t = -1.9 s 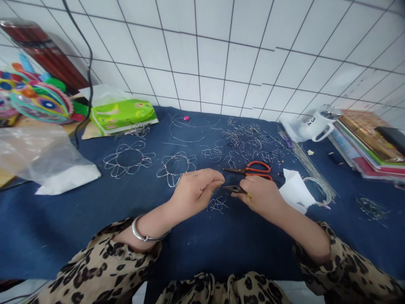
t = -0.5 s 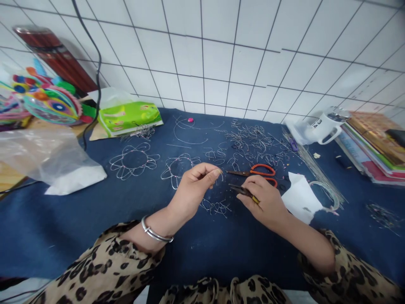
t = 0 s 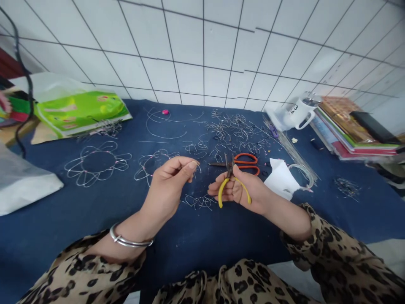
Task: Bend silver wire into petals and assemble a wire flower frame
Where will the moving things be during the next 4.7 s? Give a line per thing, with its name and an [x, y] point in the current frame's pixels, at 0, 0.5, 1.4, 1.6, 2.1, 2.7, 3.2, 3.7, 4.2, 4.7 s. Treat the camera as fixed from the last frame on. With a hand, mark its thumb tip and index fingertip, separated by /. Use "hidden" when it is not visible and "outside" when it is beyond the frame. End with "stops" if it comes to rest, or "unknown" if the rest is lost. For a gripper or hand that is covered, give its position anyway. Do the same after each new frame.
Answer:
yellow-handled pliers: [230, 176] [221, 192] [229, 177] [229, 177] [235, 174] stops
short silver wire bent into a petal: [199, 167] [199, 166] [217, 186] [219, 188] [221, 188] [219, 188] [219, 186] stops
left hand: [196, 164]/[197, 164] [196, 163]/[198, 163] [216, 185]/[213, 185] [219, 187]/[215, 187] [220, 190]/[218, 191] [219, 186]/[214, 191] [219, 183]/[215, 188] [218, 180]/[215, 186] [216, 180]/[214, 184] [218, 182]/[215, 187]
right hand: [234, 165]/[219, 179] [223, 181]/[218, 204] [217, 190]/[220, 189] [217, 190]/[220, 187] [222, 186]/[224, 187] [221, 190]/[223, 192] [220, 187]/[222, 189] [219, 187]/[222, 187] [221, 184]/[222, 185] [221, 187]/[223, 188]

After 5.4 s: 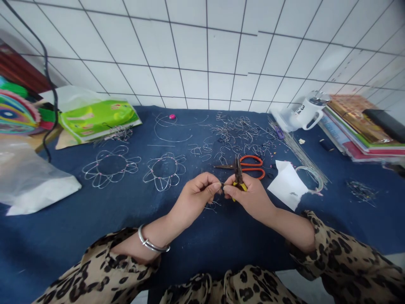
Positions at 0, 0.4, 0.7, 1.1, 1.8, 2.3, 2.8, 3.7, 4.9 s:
yellow-handled pliers: [239, 178] [237, 180] [235, 183] [235, 182] [234, 179] [234, 181] [234, 181] [235, 180] [225, 201]
short silver wire bent into a petal: [223, 185] [222, 187] [221, 189] [221, 186] [221, 184] [221, 185] [220, 187] [218, 182] [211, 176]
left hand: [221, 183]/[220, 189] [220, 185]/[219, 191] [220, 186]/[218, 194] [221, 183]/[219, 191] [218, 182]/[217, 187] [216, 183]/[217, 187] [217, 186]/[216, 190] [215, 179]/[212, 184] [206, 174]/[205, 176]
right hand: [226, 187]/[227, 188] [226, 190]/[227, 191] [225, 191]/[225, 192] [223, 189]/[224, 190] [225, 186]/[224, 188] [223, 191]/[223, 191] [222, 192]/[224, 193] [225, 186]/[226, 191] [222, 193]/[222, 211]

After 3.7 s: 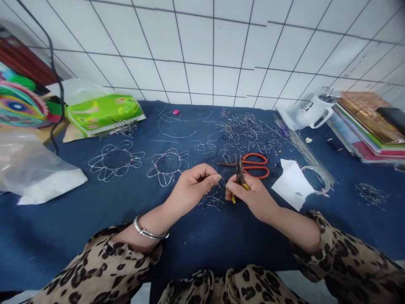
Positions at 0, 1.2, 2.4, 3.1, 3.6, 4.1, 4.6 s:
yellow-handled pliers: [239, 178] [228, 199] [228, 197] stops
short silver wire bent into a petal: [222, 180] [215, 174] stops
left hand: [219, 176]/[216, 181] [210, 171]/[208, 173] [211, 173]/[211, 172] [210, 173]/[210, 174] stops
right hand: [229, 184]/[230, 189] [226, 191]/[226, 209] [224, 193]/[226, 210] stops

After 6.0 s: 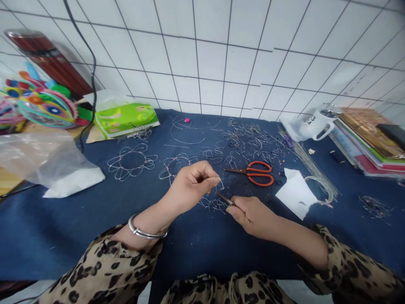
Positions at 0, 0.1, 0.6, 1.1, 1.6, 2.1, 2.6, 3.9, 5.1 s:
yellow-handled pliers: [233, 204] [233, 204] [233, 200] [235, 198] [237, 191] [235, 191] [235, 193] [238, 198] [240, 194]
short silver wire bent into a petal: [221, 183] [222, 183] [221, 181] [218, 174] [224, 179] [224, 183] [224, 185] [226, 194] [216, 185]
left hand: [219, 178]/[214, 182] [219, 179]/[215, 182] [219, 177]/[215, 179] [217, 171]/[212, 175] [220, 176]/[216, 180] [222, 179]/[217, 183] [221, 181]/[218, 185] [224, 188]/[225, 192] [210, 182]/[216, 182]
right hand: [228, 209]/[237, 216] [229, 209]/[236, 214] [230, 204]/[238, 212] [232, 202]/[239, 208] [236, 197]/[243, 187] [236, 196]/[241, 187] [237, 195]/[245, 193] [233, 203]/[242, 202] [239, 196]/[241, 196]

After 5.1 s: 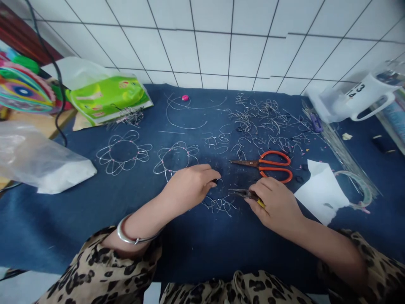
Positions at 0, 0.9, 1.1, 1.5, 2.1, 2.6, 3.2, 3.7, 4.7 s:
left hand: [213, 180]/[220, 179] [193, 201]/[194, 200] [192, 205]/[189, 202] [190, 189]/[191, 195] [204, 180]/[205, 180] [211, 182]/[210, 179] [212, 190]/[213, 185] [214, 195]/[218, 190] [220, 204]/[221, 192]

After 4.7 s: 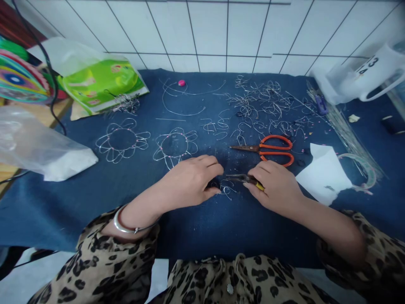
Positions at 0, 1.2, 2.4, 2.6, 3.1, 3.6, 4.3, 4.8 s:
yellow-handled pliers: [248, 179] [249, 180] [252, 177] [255, 177] [259, 172] [257, 177] [253, 179] [251, 181]
left hand: [220, 187]/[221, 176] [227, 208]/[242, 185] [227, 170]/[236, 175] [227, 170]/[236, 174] [226, 161]/[234, 164] [225, 165]/[233, 168] [226, 101]/[227, 106] [249, 107]/[251, 99]
right hand: [248, 183]/[250, 179] [252, 182]/[251, 180] [252, 181]/[254, 180] [254, 181]/[254, 179] [255, 176]/[256, 172] [255, 179]/[255, 176] [256, 183]/[256, 181] [254, 186]/[254, 182]

